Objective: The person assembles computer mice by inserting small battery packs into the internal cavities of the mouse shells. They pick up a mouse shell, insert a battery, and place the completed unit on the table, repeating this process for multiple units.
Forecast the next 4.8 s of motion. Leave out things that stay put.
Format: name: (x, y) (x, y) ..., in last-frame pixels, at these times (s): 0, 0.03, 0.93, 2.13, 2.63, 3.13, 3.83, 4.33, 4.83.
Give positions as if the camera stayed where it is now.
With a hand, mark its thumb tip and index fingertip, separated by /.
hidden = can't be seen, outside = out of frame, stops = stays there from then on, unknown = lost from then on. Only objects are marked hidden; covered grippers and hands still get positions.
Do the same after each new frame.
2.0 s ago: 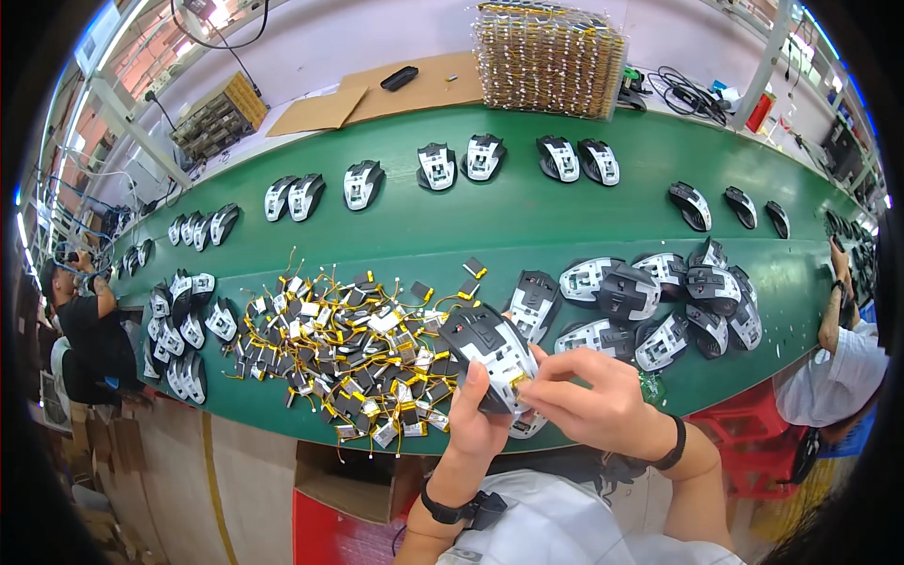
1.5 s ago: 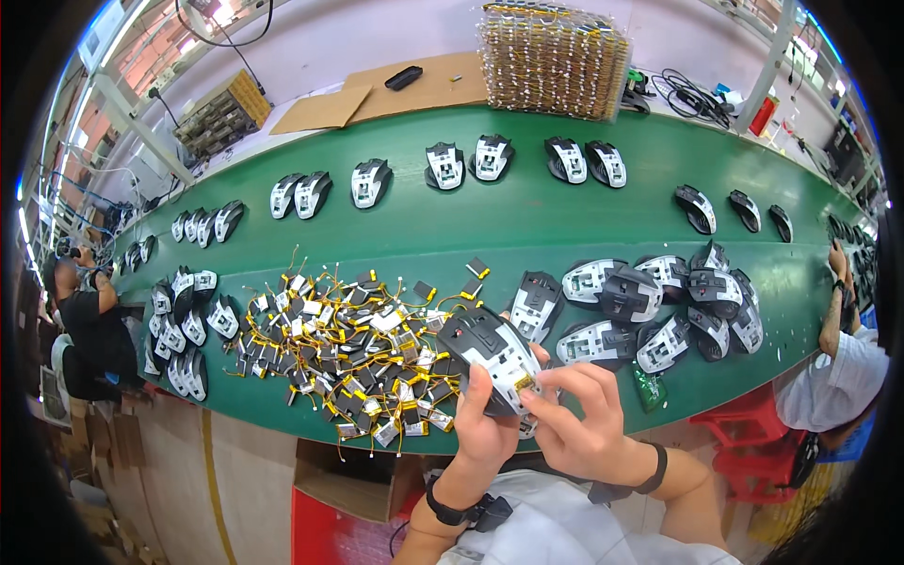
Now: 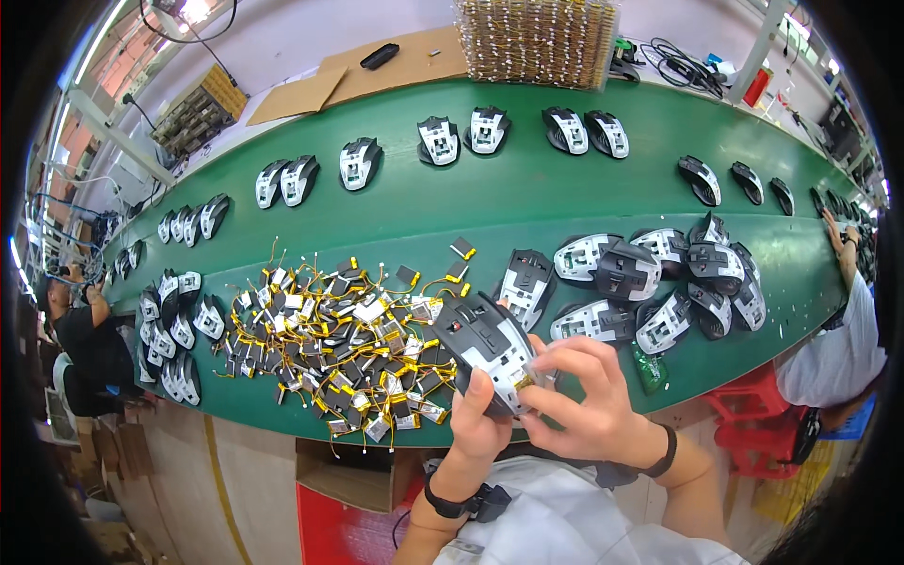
black and silver mouse shell: (486, 352) (484, 351) (561, 343) (668, 193) stops
black and silver mouse shell: (607, 134) (607, 134) (607, 134) (408, 381) (375, 436) (344, 410) (402, 403) (425, 404) (436, 393)
small battery pack with yellow tape: hidden hidden hidden hidden (393, 287) (447, 354) (546, 395) hidden hidden
left hand: (468, 373)/(500, 312) (467, 372)/(499, 312) (581, 378)/(537, 316) (436, 370)/(440, 317) (380, 416)/(423, 351) (337, 395)/(388, 333) (368, 375)/(438, 330) (391, 373)/(457, 340) (406, 366)/(471, 347)
right hand: (535, 411)/(523, 394) (535, 412)/(522, 395) (548, 365)/(534, 280) (463, 405)/(430, 347) (384, 279)/(402, 268) (468, 361)/(454, 356) (510, 401)/(512, 388) (522, 421)/(506, 408) (526, 419)/(509, 404)

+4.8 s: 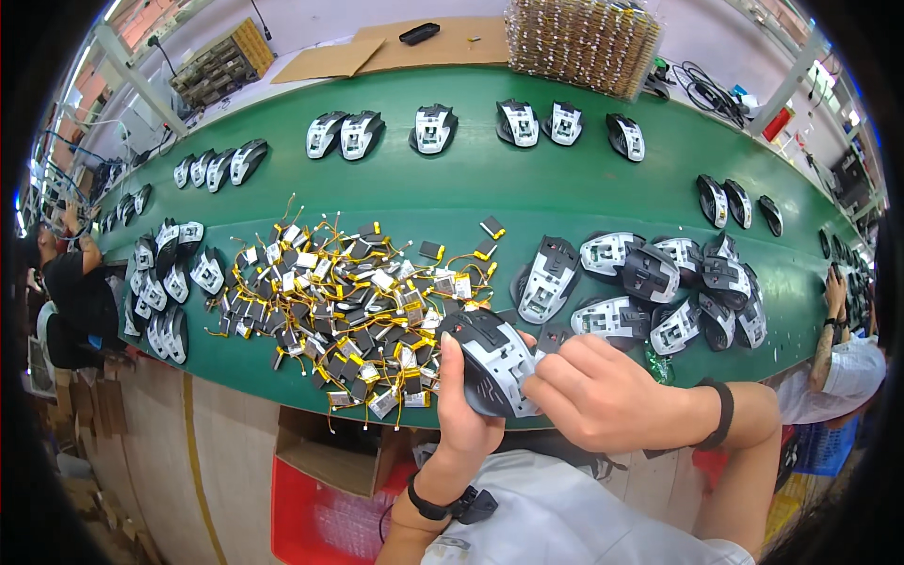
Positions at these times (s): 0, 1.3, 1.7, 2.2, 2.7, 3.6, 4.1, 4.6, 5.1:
black and silver mouse shell: (492, 363) (508, 357) (528, 353) (484, 342) (517, 342) (525, 341) (524, 351) (519, 345) (510, 340)
small battery pack with yellow tape: hidden hidden hidden (559, 417) (572, 368) (538, 386) (535, 373) (529, 359) (521, 366)
left hand: (433, 340)/(505, 327) (420, 412)/(452, 300) (435, 434)/(458, 306) (394, 374)/(441, 290) (426, 350)/(484, 286) (436, 403)/(446, 288) (440, 412)/(434, 311) (437, 394)/(434, 306) (420, 381)/(443, 305)
right hand: (556, 406)/(543, 388) (526, 416)/(509, 421) (525, 424)/(500, 412) (552, 431)/(535, 398) (568, 384)/(548, 330) (548, 369)/(559, 368) (552, 343)/(558, 351) (544, 335)/(555, 328) (532, 343)/(543, 334)

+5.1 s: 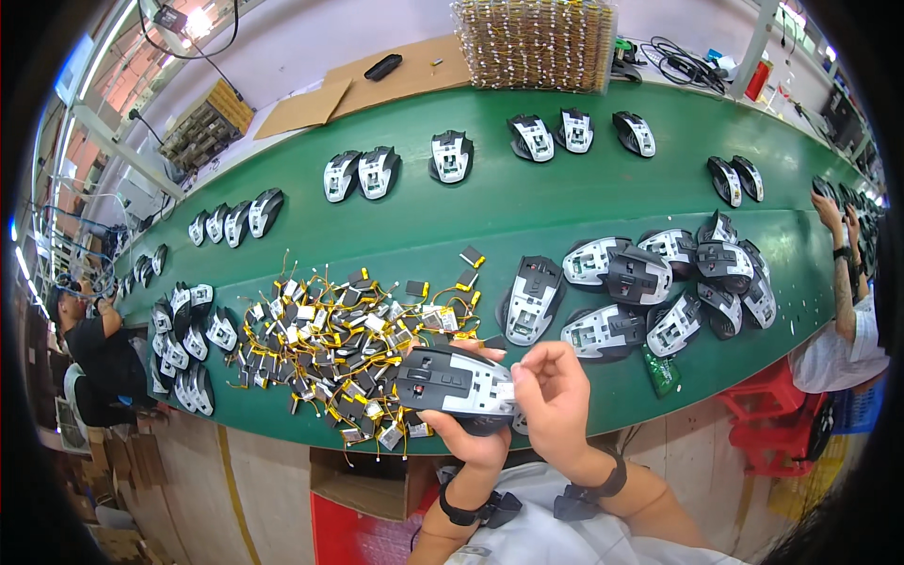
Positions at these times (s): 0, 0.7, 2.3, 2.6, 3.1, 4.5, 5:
black and silver mouse shell: (458, 386) (479, 382) (498, 379) (514, 359) (690, 181) (705, 200) (705, 200)
black and silver mouse shell: (634, 134) (634, 134) (634, 134) (634, 134) (634, 134) (456, 396) (459, 386)
small battery pack with yellow tape: (507, 391) (519, 410) (520, 405) (553, 385) hidden hidden hidden
left hand: (408, 417)/(426, 343) (425, 384)/(475, 323) (435, 360)/(496, 321) (465, 360)/(497, 304) (477, 378)/(470, 326) (364, 439)/(412, 376) (370, 435)/(419, 371)
right hand: (516, 368)/(526, 358) (520, 413)/(530, 399) (569, 424)/(547, 406) (539, 412)/(529, 320) (682, 178)/(692, 173) (390, 298)/(377, 290) (379, 271)/(369, 267)

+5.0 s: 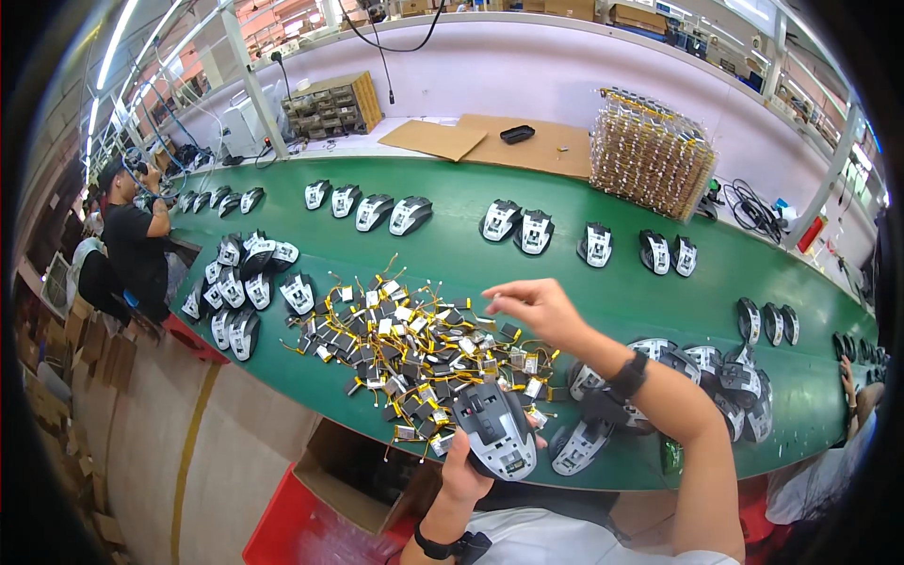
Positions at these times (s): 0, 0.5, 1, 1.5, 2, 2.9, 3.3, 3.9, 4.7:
black and silver mouse shell: (496, 429) (497, 409) (504, 418) (485, 436) (510, 429) (533, 471) (527, 468) (533, 444) (529, 433)
small battery pack with yellow tape: (508, 332) (589, 436) (601, 433) (585, 430) (612, 428) (627, 433) hidden hidden hidden
left hand: (452, 432)/(504, 394) (475, 417)/(511, 368) (504, 434)/(517, 370) (529, 463)/(500, 372) (531, 441)/(546, 377) (556, 489)/(580, 422) (548, 483)/(579, 423) (521, 399)/(557, 368) (512, 394)/(542, 366)
right hand: (498, 304)/(486, 297) (568, 434)/(559, 436) (578, 427)/(578, 432) (558, 437)/(563, 438) (586, 424)/(588, 427) (595, 429)/(601, 420) (597, 424)/(604, 415) (595, 474)/(590, 458) (581, 470)/(576, 450)

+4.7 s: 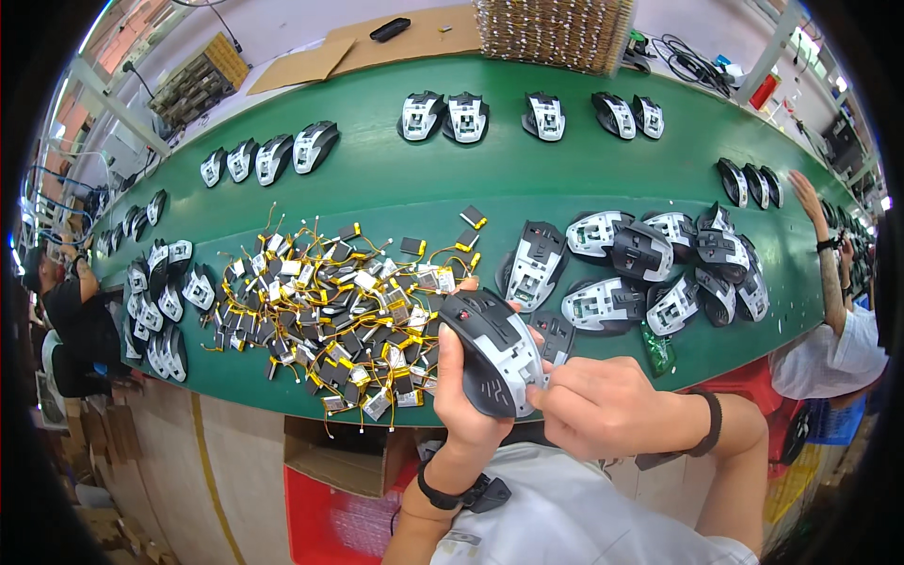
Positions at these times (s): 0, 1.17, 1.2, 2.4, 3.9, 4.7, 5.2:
black and silver mouse shell: (493, 352) (475, 372) (476, 373) (437, 348) (472, 342) (452, 336) (466, 343)
small battery pack with yellow tape: hidden hidden hidden (502, 366) (499, 379) (476, 355) (499, 371)
left hand: (433, 331)/(467, 281) (441, 403)/(438, 293) (450, 408)/(442, 295) (378, 378)/(378, 292) (418, 317)/(465, 274) (399, 320)/(438, 279) (407, 325)/(449, 282)
right hand: (557, 409)/(541, 389) (514, 407)/(497, 409) (513, 408)/(497, 407) (513, 364)/(517, 342) (520, 408)/(515, 381) (504, 393)/(482, 369) (525, 398)/(505, 381)

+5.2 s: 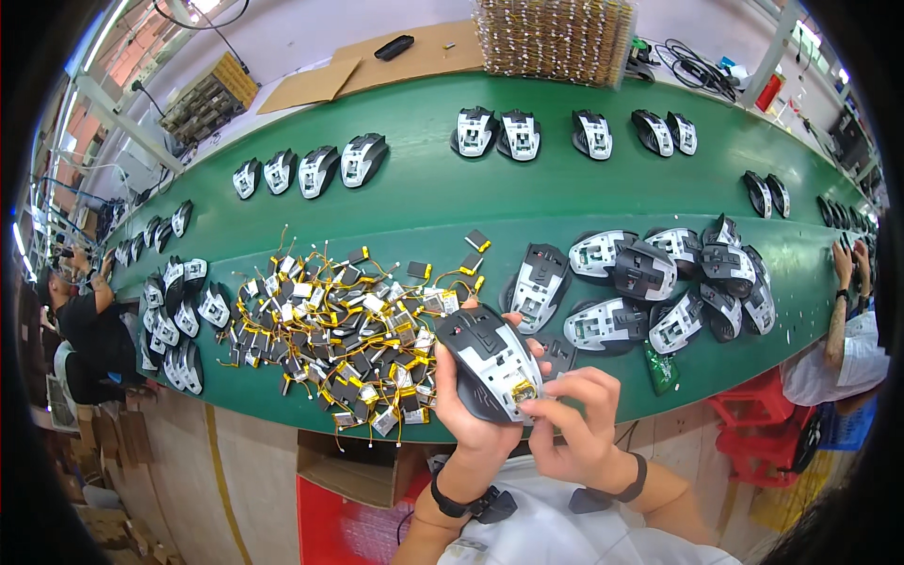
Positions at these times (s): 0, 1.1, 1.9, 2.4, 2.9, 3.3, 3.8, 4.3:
black and silver mouse shell: (490, 364) (520, 346) (679, 138) (733, 188) stops
black and silver mouse shell: (682, 133) (682, 133) (598, 225) (465, 349) (383, 460) (357, 452) (367, 413) (424, 404)
small battery pack with yellow tape: (523, 391) (565, 369) hidden hidden hidden hidden hidden hidden
small battery pack with yellow tape: hidden hidden hidden hidden (350, 265) (338, 272) (488, 356) (552, 398)
left hand: (431, 347)/(473, 305) (467, 351)/(487, 285) (448, 359)/(450, 325) (479, 357)/(456, 299) (389, 448)/(424, 369) (369, 436)/(396, 367) (355, 392)/(394, 331) (374, 363)/(444, 319)
right hand: (547, 418)/(528, 402) (543, 404)/(550, 303) (671, 133)/(680, 130) (513, 387)/(470, 312) (338, 249)/(353, 247) (338, 243)/(331, 241) (475, 355)/(460, 342) (514, 391)/(504, 374)

